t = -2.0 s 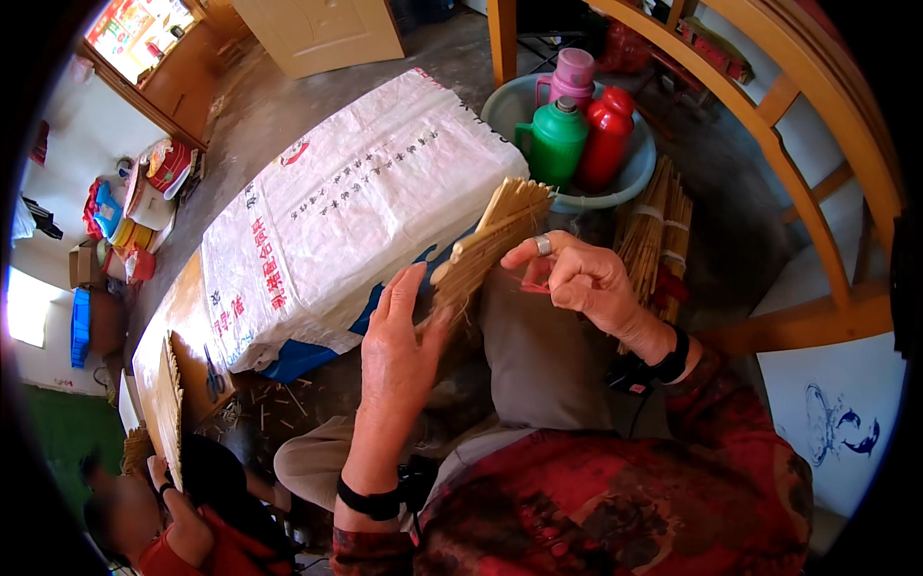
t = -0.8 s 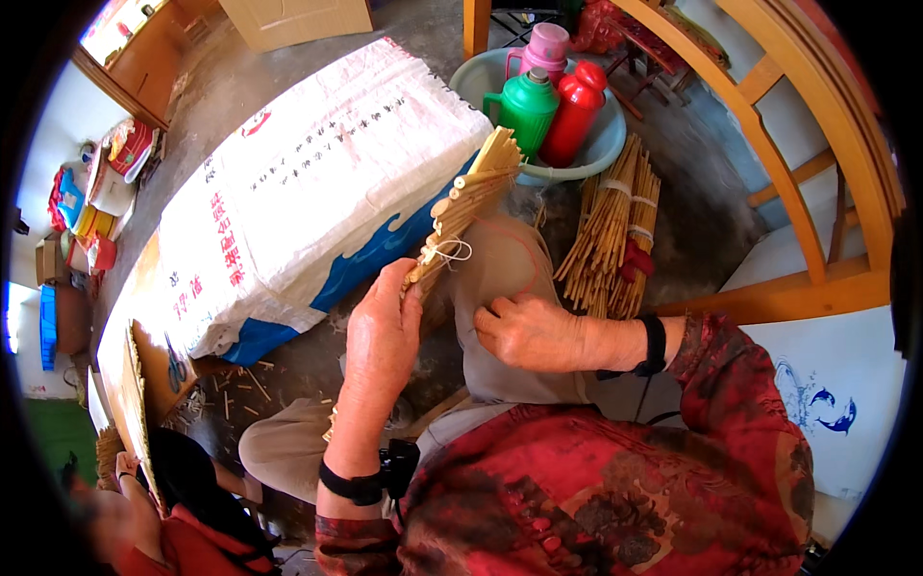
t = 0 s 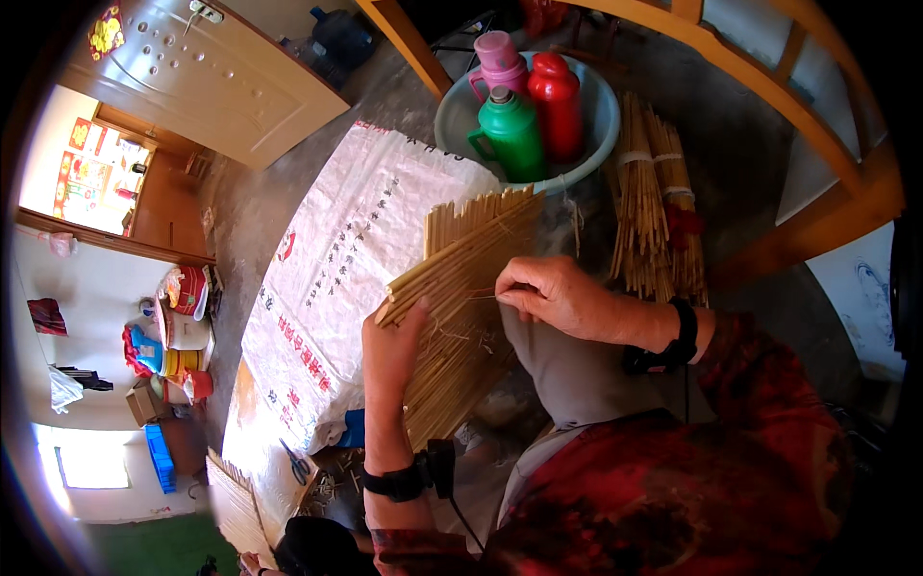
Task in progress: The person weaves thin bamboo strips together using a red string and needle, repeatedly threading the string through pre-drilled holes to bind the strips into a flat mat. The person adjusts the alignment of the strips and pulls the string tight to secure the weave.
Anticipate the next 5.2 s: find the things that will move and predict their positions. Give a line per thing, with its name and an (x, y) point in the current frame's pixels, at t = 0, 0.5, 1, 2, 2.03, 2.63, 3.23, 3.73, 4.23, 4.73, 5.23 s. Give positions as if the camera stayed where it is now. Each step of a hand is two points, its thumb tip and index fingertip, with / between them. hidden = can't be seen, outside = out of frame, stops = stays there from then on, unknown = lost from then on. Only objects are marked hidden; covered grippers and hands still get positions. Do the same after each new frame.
woven bamboo strip mat: (453, 305) (409, 347) (402, 348) (406, 341) (406, 341) (406, 340) (408, 342) (410, 343) (412, 346) (453, 317) (501, 371)
needle with red string: (485, 297) (381, 355) (375, 347) (380, 341) (381, 342) (380, 342) (381, 342) (384, 341) (388, 342) (470, 347) hidden
left hand: (418, 303)/(412, 296) (347, 358)/(340, 346) (346, 360)/(337, 345) (363, 359)/(353, 343) (363, 360)/(353, 343) (364, 361)/(354, 345) (366, 362)/(358, 348) (369, 362)/(361, 347) (375, 361)/(370, 349) (461, 380)/(448, 365) (541, 438)/(506, 395)
right hand: (503, 311)/(500, 303) (407, 356)/(393, 346) (394, 353)/(382, 343) (409, 345)/(384, 335) (410, 345)/(384, 335) (409, 344)/(381, 336) (408, 342)/(381, 335) (409, 339)/(381, 337) (418, 339)/(386, 335) (489, 350)/(467, 345) (582, 390)/(565, 381)

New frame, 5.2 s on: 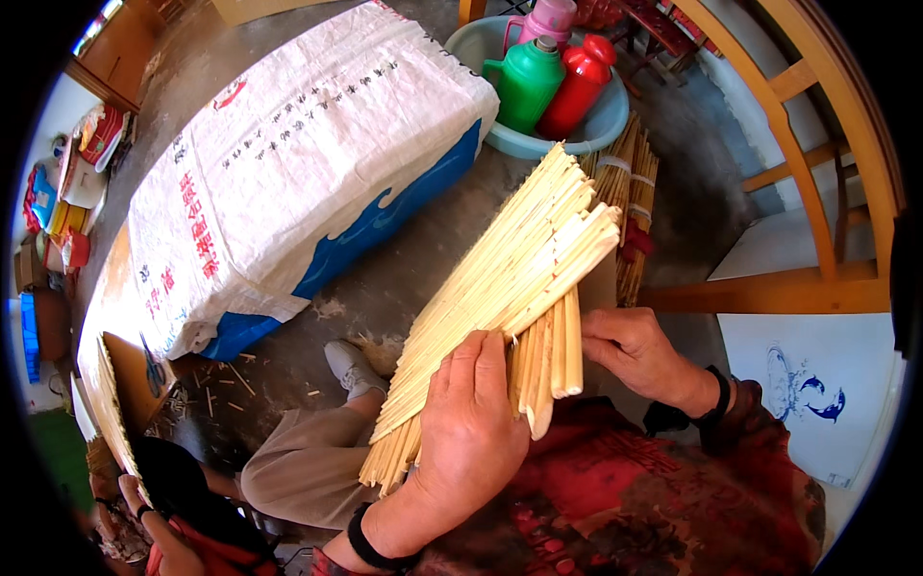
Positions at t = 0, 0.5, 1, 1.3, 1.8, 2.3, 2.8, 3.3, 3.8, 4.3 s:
woven bamboo strip mat: (490, 300) (494, 302) (490, 314) (491, 314) (490, 308) (492, 303) (494, 301) (492, 303) (485, 304) (477, 313)
left hand: (513, 396)/(496, 331) (519, 427)/(513, 336) (516, 415)/(507, 334) (516, 410)/(508, 336) (518, 403)/(505, 334) (518, 408)/(502, 326) (525, 407)/(509, 327) (529, 394)/(518, 318) (523, 379)/(516, 312) (537, 359)/(532, 303)
right hand: (572, 349)/(556, 334) (599, 359)/(587, 349) (610, 355)/(597, 345) (605, 359)/(599, 350) (598, 361)/(579, 340) (591, 357)/(567, 332) (582, 358)/(567, 334) (594, 331)/(570, 320) (574, 321)/(556, 328) (590, 289)/(577, 306)

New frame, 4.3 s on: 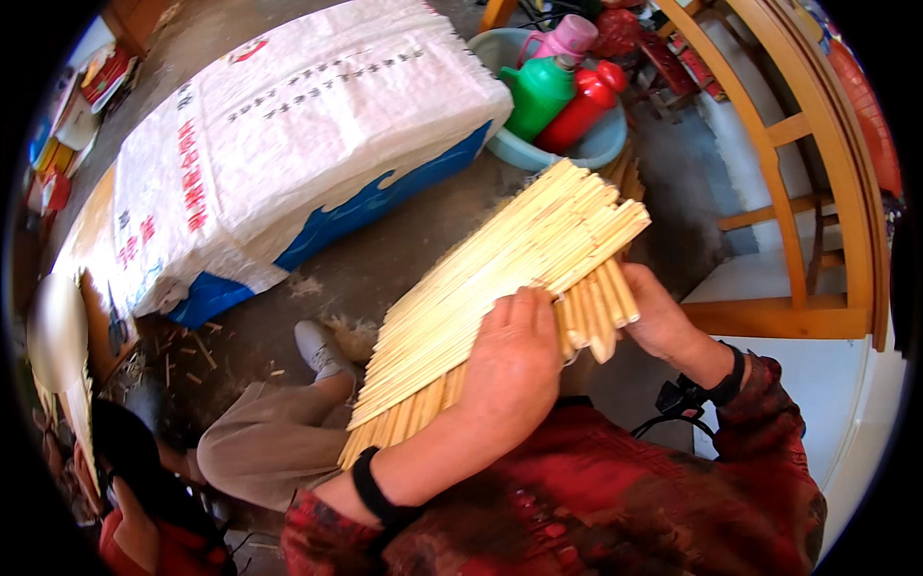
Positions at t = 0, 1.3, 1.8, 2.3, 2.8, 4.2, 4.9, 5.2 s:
woven bamboo strip mat: (487, 295) (510, 293) (592, 374) (362, 251) (313, 240) (280, 255) (287, 264) (288, 274)
needle with red string: hidden (536, 268) (536, 268) hidden hidden (351, 317) (354, 324) (356, 332)
left hand: (540, 346)/(542, 291) (530, 346)/(542, 290) (629, 475)/(665, 412) (394, 386)/(418, 334) (346, 362)/(340, 328) (363, 360)/(363, 323) stops
right hand: (592, 287)/(579, 301) (636, 215)/(596, 225) (767, 269)/(731, 230) (551, 263)/(512, 244) (464, 310)/(460, 300) (368, 318)/(383, 306) stops

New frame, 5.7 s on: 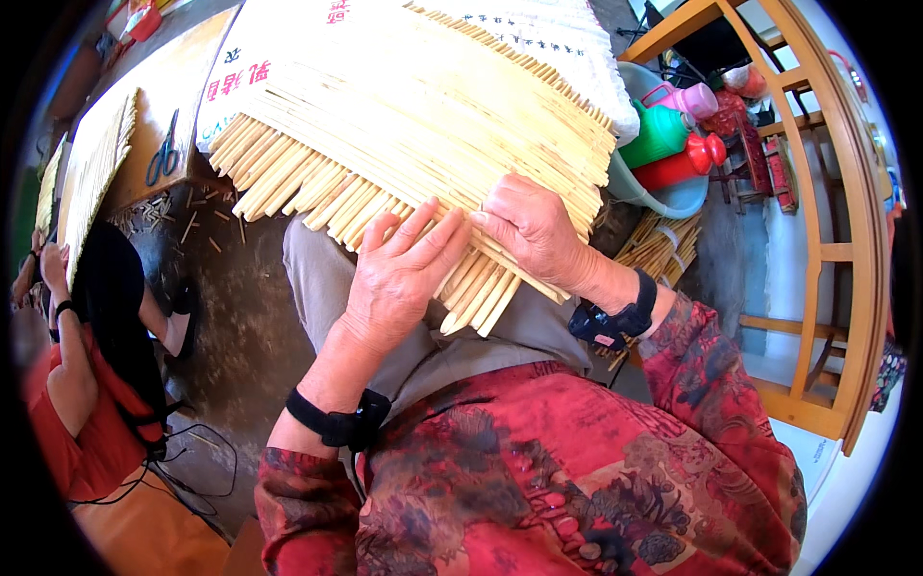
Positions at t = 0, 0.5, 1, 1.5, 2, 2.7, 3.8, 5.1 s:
woven bamboo strip mat: (421, 144) (412, 148) (427, 132) (446, 120) (446, 120) (422, 120) (444, 126) hidden
needle with red string: (473, 215) (498, 124) (519, 149) (537, 115) (568, 85) (518, 111) (505, 216) (485, 228)
left hand: (438, 264)/(459, 229) (430, 262)/(455, 229) (390, 271)/(415, 234) (479, 191)/(484, 183) (453, 192)/(458, 172) (462, 279)/(465, 235) (412, 276)/(429, 225) unknown
right hand: (474, 222)/(494, 224) (496, 141)/(513, 158) (517, 144)/(512, 161) (517, 124)/(503, 138) (522, 116)/(506, 133) (518, 155)/(506, 175) (508, 235)/(507, 228) (520, 252)/(507, 249)

